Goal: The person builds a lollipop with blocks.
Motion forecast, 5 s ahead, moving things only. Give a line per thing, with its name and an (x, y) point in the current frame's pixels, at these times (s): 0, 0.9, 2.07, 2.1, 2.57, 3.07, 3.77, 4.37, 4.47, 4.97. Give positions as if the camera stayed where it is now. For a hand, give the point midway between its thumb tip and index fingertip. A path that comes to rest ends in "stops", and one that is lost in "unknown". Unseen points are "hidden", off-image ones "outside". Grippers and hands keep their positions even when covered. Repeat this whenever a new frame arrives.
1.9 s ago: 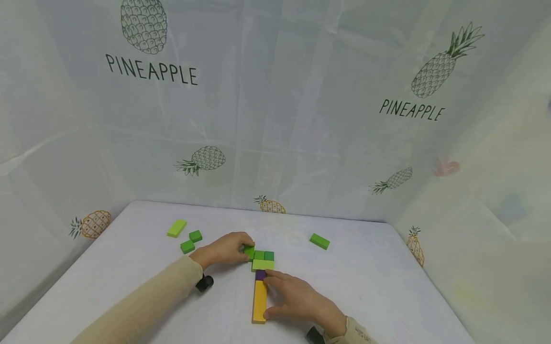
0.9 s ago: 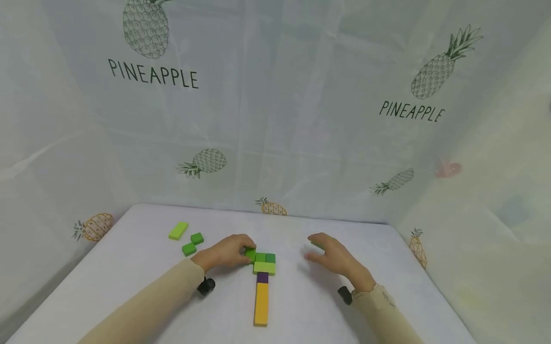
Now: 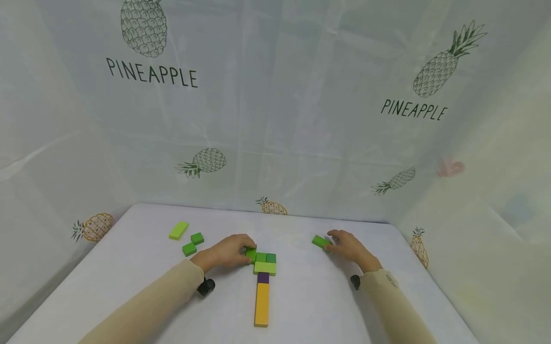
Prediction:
green rectangular block: (322, 243) (319, 245) (312, 247) (312, 247) (297, 253) (285, 255) (281, 256) stops
right hand: (329, 244) (324, 251) (315, 252) (315, 252) (300, 258) (286, 260) (282, 260) stops

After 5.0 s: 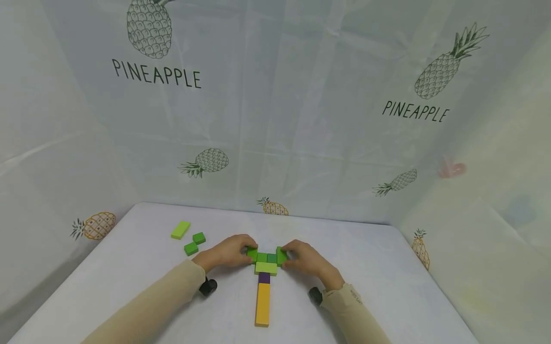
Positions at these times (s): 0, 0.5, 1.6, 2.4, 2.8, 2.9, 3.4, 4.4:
small green square block: (191, 248) (191, 248) (191, 248) (192, 249) (205, 251) (209, 251) (223, 250) (235, 247)
left hand: (255, 258) (253, 257) (196, 253) (194, 256) (207, 257) (211, 257) (226, 257) (238, 251)

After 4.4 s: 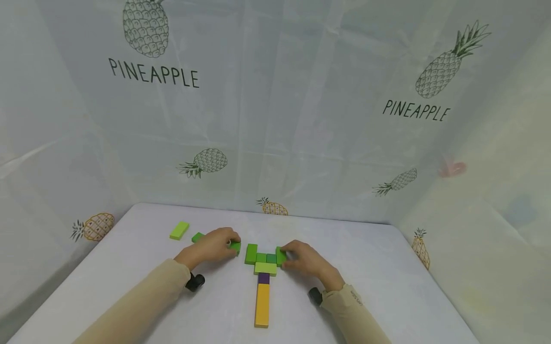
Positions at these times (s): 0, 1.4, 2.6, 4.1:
small green square block: (234, 247) (271, 250) stops
left hand: (238, 252) (275, 253) (264, 249) (200, 239)

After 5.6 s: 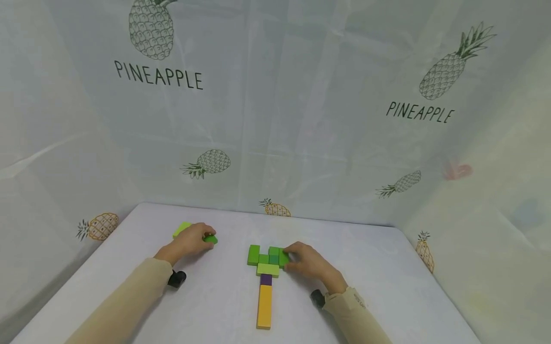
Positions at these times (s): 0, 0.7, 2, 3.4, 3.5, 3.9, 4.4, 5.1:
small green square block: (210, 240) (213, 244) (239, 244) (264, 250) stops
left hand: (212, 244) (213, 248) (240, 249) (266, 252) (266, 253) (260, 252) (254, 259) (235, 248)

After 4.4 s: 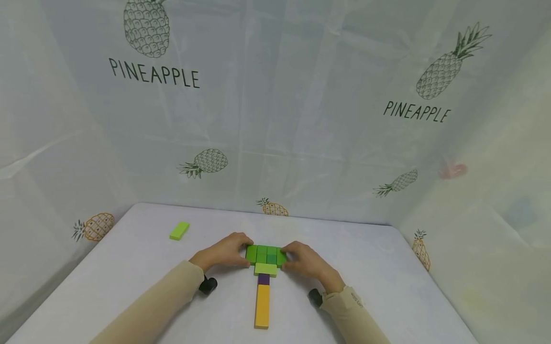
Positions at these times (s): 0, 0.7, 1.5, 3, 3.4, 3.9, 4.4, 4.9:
lime rectangular block: (179, 230) (179, 230) (180, 229) (222, 230) (253, 235) (267, 239) (268, 241) hidden
left hand: (251, 259) (233, 248) (180, 229) (221, 232) (251, 237) (265, 241) (267, 242) unknown

